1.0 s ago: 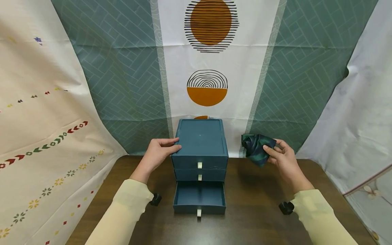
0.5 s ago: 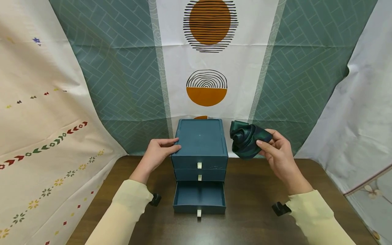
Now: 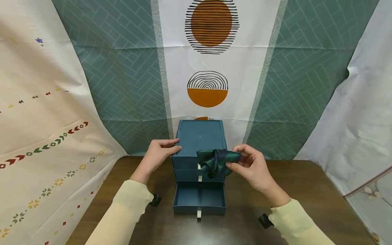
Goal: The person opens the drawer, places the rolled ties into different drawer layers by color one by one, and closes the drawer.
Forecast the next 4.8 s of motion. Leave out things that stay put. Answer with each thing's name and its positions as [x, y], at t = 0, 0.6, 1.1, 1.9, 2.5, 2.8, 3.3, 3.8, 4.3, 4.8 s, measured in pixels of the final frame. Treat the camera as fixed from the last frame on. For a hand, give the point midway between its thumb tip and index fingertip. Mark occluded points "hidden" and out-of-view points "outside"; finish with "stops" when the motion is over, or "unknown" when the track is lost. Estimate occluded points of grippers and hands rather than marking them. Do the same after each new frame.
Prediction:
rolled dark green and navy tie: [216, 163] [199, 187] [199, 193] stops
right hand: [228, 161] [208, 186] [205, 192] [205, 191] [205, 189] [205, 190] [205, 196] [208, 194] [205, 194] [198, 212]

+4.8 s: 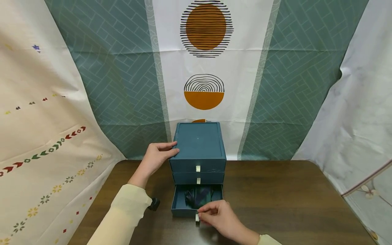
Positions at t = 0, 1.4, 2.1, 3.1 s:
teal drawer with cream pull tab: [197, 204] [199, 204] [199, 199] [199, 191]
right hand: [196, 215] [196, 217] [197, 208] [198, 196]

